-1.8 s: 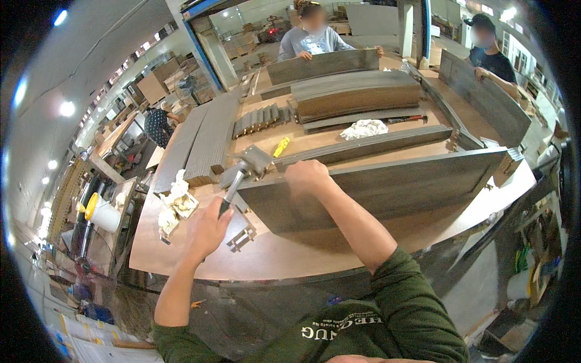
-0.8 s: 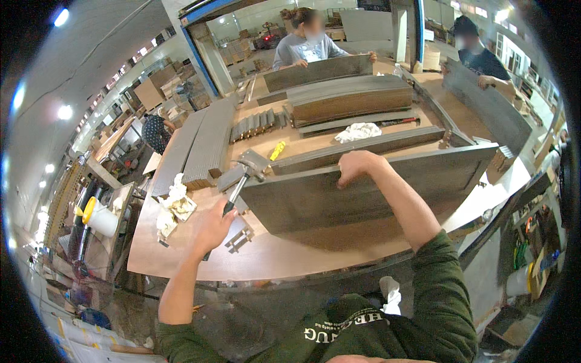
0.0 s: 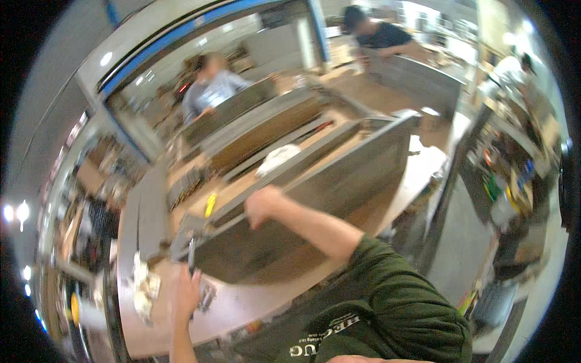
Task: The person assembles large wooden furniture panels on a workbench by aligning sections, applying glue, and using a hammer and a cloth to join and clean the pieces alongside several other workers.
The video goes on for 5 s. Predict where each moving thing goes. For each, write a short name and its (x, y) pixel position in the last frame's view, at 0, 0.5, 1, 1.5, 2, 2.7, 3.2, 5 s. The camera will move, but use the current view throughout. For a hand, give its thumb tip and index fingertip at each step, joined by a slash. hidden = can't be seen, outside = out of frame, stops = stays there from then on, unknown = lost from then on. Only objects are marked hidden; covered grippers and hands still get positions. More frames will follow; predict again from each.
claw hammer with black grip: (192, 256) (205, 247) (274, 188) (287, 172) (329, 149) (339, 160) (355, 132) (207, 282)
large gray cabinet door panel: (318, 201) (329, 188) (344, 181) (350, 179) (350, 178) (354, 177) (355, 174) (297, 205)
left hand: (197, 274)/(189, 269) (213, 267)/(207, 266) (284, 206)/(268, 206) (308, 196)/(293, 198) (338, 171)/(327, 169) (345, 178)/(328, 174) (361, 149)/(347, 147) (227, 298)/(222, 297)
right hand: (256, 227)/(260, 215) (347, 173)/(345, 162) (364, 165)/(360, 154) (364, 165)/(360, 154) (390, 150)/(384, 141) (383, 149)/(379, 137) (396, 117)/(390, 123) (277, 211)/(281, 196)

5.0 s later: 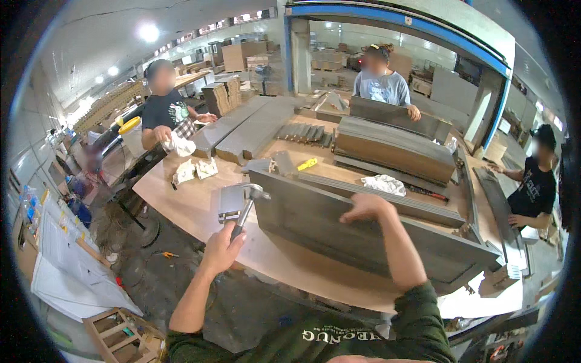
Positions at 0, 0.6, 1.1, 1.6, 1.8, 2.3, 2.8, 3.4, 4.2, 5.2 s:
claw hammer with black grip: (244, 213) (248, 185) (254, 182) (298, 174) (307, 201) (295, 197) (366, 200) (394, 196) (244, 217) (244, 217)
large gray cabinet door panel: (359, 231) (342, 231) (344, 231) (360, 244) (363, 239) (372, 248) (382, 247) (383, 249) (352, 235) (359, 247)
white wiping cloth: (345, 345) (345, 345) (345, 345) (345, 345) (345, 345) (345, 345) (345, 345) (345, 345) hidden (296, 308)
left hand: (244, 236)/(242, 232) (239, 196)/(235, 194) (243, 196)/(239, 192) (284, 195)/(282, 190) (295, 214)/(289, 205) (286, 213)/(281, 204) (357, 218)/(355, 214) (393, 226)/(388, 218) (237, 204)/(226, 189) (290, 202)/(287, 199)
right hand: (343, 221)/(356, 213) (311, 212)/(329, 206) (311, 213)/(328, 211) (366, 234)/(376, 234) (362, 229)/(369, 228) (357, 227)/(365, 223) (443, 258)/(452, 253) (445, 257)/(453, 252) (384, 239)/(393, 218) (319, 315)/(315, 299)

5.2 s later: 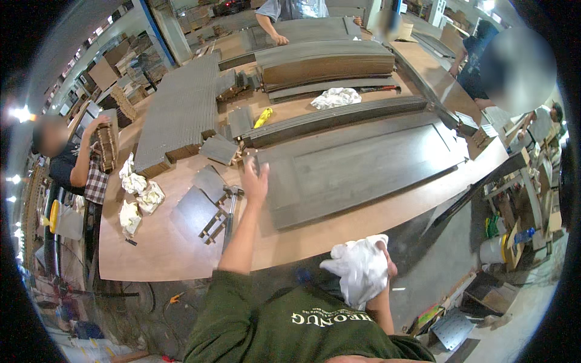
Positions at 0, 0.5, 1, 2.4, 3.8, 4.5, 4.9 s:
large gray cabinet door panel: (359, 170) (355, 169) (355, 169) (355, 169) (468, 209) (491, 208) (495, 182)
white wiping cloth: (360, 268) (319, 259) (304, 261) (349, 263) (446, 274) stops
left hand: (264, 168)/(256, 167) (264, 204)/(266, 200) (294, 228)/(278, 207) (296, 222)/(285, 202) (394, 267)/(375, 261) (511, 205)/(507, 202) (493, 187)/(490, 183)
right hand: (387, 259)/(368, 247) (333, 303)/(302, 297) (294, 274)/(286, 269) (372, 289)/(377, 278) (479, 232)/(468, 222) (474, 229)/(466, 226) (497, 203)/(492, 204)

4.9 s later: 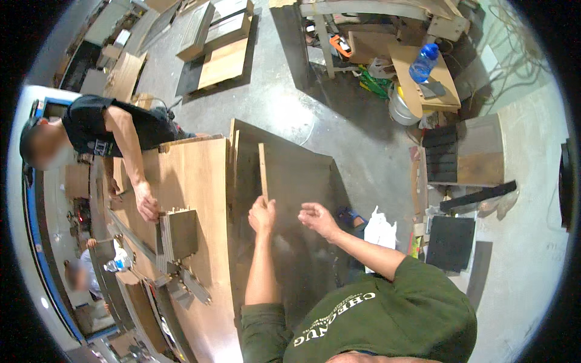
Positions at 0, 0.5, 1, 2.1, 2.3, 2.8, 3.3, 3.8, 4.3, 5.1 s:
large gray cabinet door panel: (266, 195) (212, 252) hidden hidden hidden hidden hidden hidden hidden hidden
left hand: (272, 204)/(265, 202) (250, 316)/(236, 310) outside outside outside outside outside outside outside outside
right hand: (300, 218)/(303, 210) (242, 311)/(237, 301) outside outside outside outside outside outside outside outside

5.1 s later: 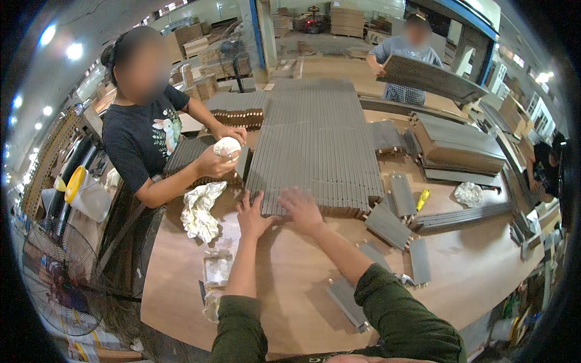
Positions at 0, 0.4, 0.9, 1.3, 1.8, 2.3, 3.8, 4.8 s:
bundle of long gray wooden strips: (272, 150) (269, 155) (269, 151) (274, 141) (272, 141) (283, 180) (296, 291) outside
left hand: (276, 218)/(260, 193) (276, 219)/(259, 194) (277, 220)/(257, 195) (279, 204)/(253, 185) (270, 201)/(248, 182) (280, 248)/(251, 228) outside outside
right hand: (288, 224)/(281, 199) (290, 223)/(282, 197) (297, 222)/(293, 199) (307, 230)/(306, 202) (397, 299)/(409, 289) (398, 296)/(403, 290) (387, 306)/(389, 299) outside

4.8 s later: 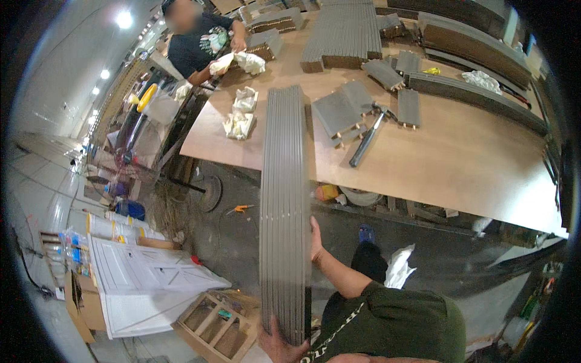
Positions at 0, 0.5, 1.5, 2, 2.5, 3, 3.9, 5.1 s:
bundle of long gray wooden strips: (285, 213) (320, 228) hidden hidden hidden hidden hidden (555, 115)
left hand: (299, 333)/(270, 317) (310, 359)/(296, 354) unknown
right hand: (310, 217)/(288, 221) (352, 230)/(322, 230) unknown

